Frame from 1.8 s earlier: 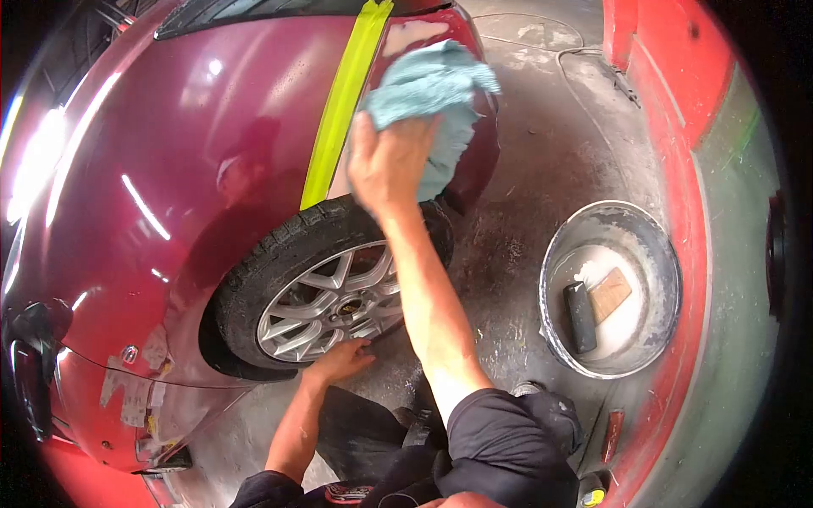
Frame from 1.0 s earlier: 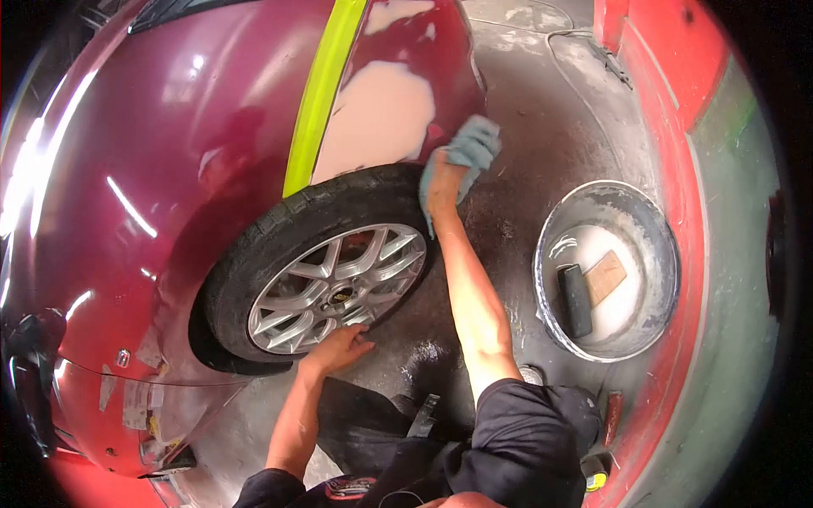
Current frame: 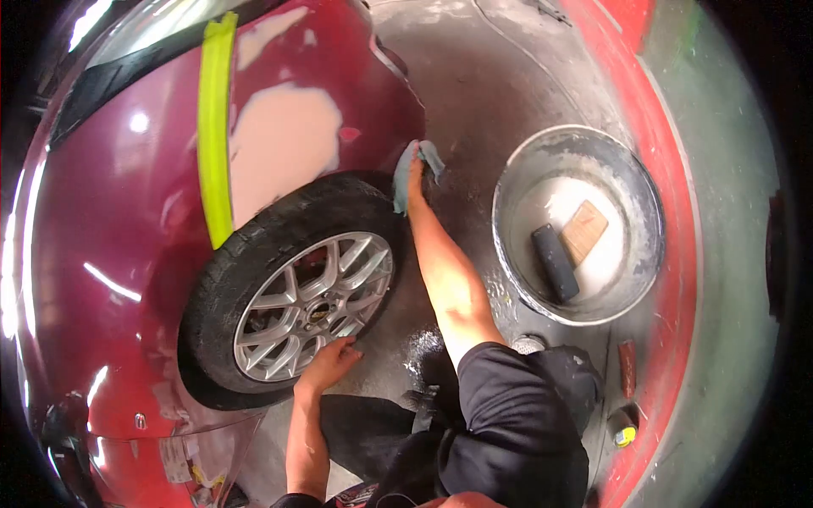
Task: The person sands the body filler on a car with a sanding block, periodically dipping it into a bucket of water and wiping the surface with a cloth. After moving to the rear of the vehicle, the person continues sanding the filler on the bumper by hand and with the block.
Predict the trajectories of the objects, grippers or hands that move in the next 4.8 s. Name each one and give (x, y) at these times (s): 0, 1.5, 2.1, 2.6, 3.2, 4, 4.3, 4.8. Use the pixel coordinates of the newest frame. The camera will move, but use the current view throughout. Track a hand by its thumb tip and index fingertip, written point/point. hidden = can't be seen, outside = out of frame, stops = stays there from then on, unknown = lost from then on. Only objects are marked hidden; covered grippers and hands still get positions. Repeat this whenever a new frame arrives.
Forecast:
light blue cloth: (414, 170) (402, 114) (274, 127) (414, 158) (280, 158) (409, 95) (611, 240) (593, 253)
left hand: (359, 356)/(353, 339) (349, 365)/(341, 351) (359, 357)/(352, 341) (345, 366)/(339, 351) (351, 361)/(346, 346) (408, 347)/(399, 317) (415, 354)/(407, 324) (392, 348)/(384, 322)
right hand: (415, 136)/(404, 149) (360, 93)/(373, 88) (210, 176)/(224, 151) (415, 116)/(417, 115) (240, 185)/(239, 157) (281, 67)/(298, 90) (561, 235)/(572, 213) (636, 317)/(600, 311)

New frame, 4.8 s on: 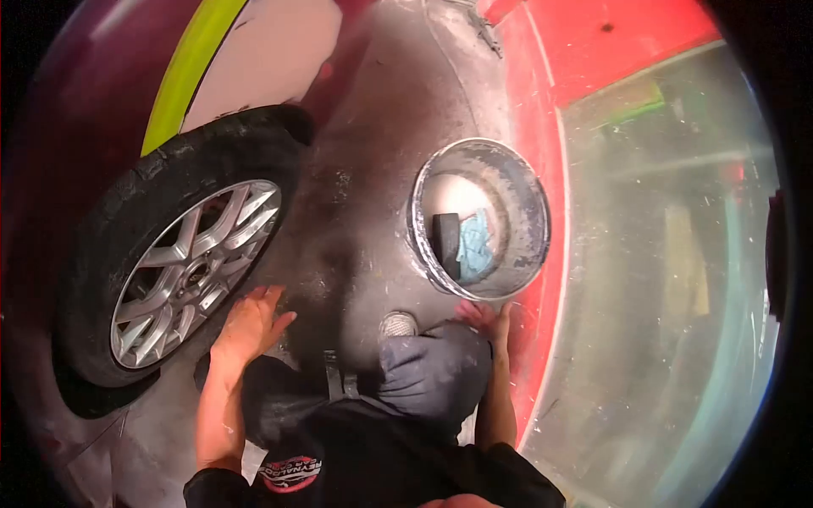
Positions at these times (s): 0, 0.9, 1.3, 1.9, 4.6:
light blue cloth: (474, 245) (493, 235) (460, 347) outside hidden
gray bucket with wire handle: (480, 220) (482, 224) (429, 290) (231, 484) hidden
left hand: (291, 319)/(279, 290) outside outside outside unknown
right hand: (511, 301)/(474, 294) (540, 208)/(517, 225) (454, 293)/(454, 309) outside unknown

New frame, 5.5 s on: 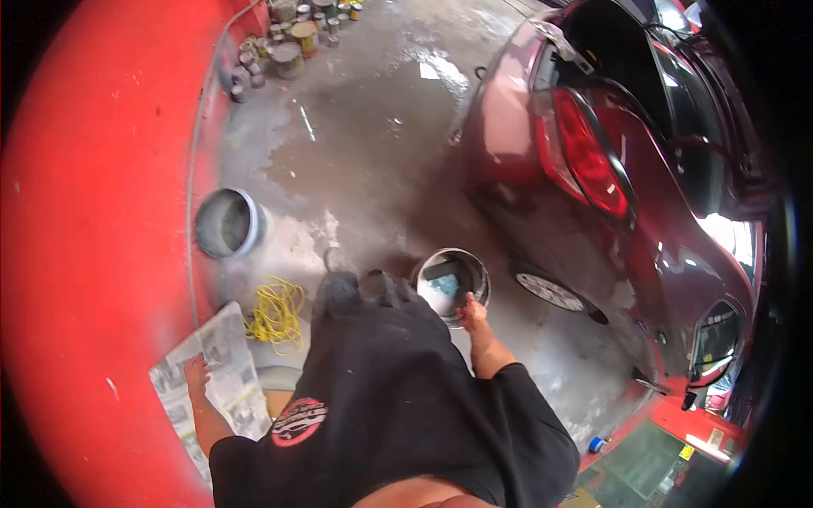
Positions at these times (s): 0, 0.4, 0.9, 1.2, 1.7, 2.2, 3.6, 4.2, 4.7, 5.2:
light blue cloth: (445, 284) (411, 248) (391, 186) (401, 143) (410, 106) (392, 93) hidden hidden hidden hidden
gray bucket with wire handle: (451, 286) (420, 245) (399, 181) (405, 135) (413, 96) (401, 89) (424, 98) stops
left hand: (198, 349)/(201, 352) (160, 184)/(156, 188) (182, 144)/(175, 157) (199, 82)/(193, 94) (244, 7)/(236, 12) outside (538, 40)/(554, 42) unknown
right hand: (469, 289)/(466, 299) (440, 238)/(440, 249) (401, 167)/(409, 179) (405, 115)/(413, 132) (416, 68)/(421, 87) (411, 66)/(405, 81) (420, 40)/(420, 51) (519, 71)/(524, 83) (522, 76)/(523, 90) (514, 70)/(514, 82)

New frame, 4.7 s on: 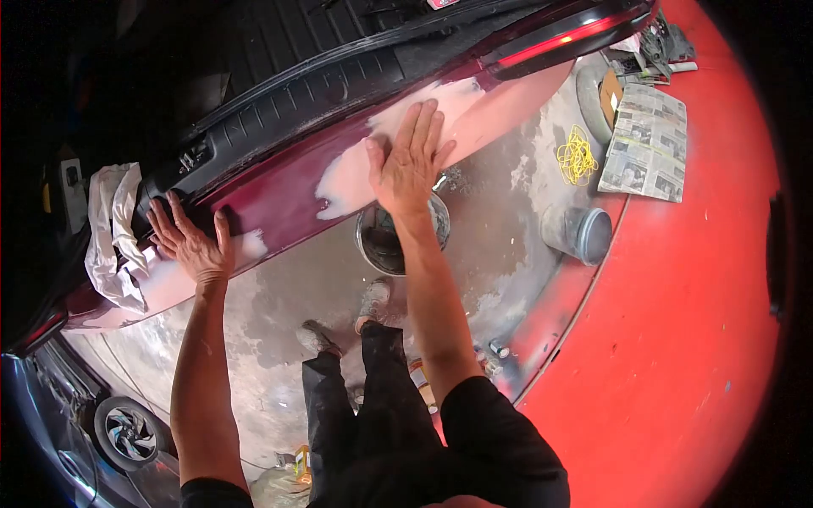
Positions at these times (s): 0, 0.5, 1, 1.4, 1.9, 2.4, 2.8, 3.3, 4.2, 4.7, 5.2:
right hand: (367, 140)/(420, 108) (363, 165)/(416, 136) (307, 201)/(366, 174) (374, 299)/(401, 271) (441, 381)/(452, 370) (429, 361)/(433, 356) (435, 371)/(438, 364) (446, 365)/(444, 366) (422, 289)/(432, 275) (436, 224)/(453, 211) (443, 224)/(451, 214)

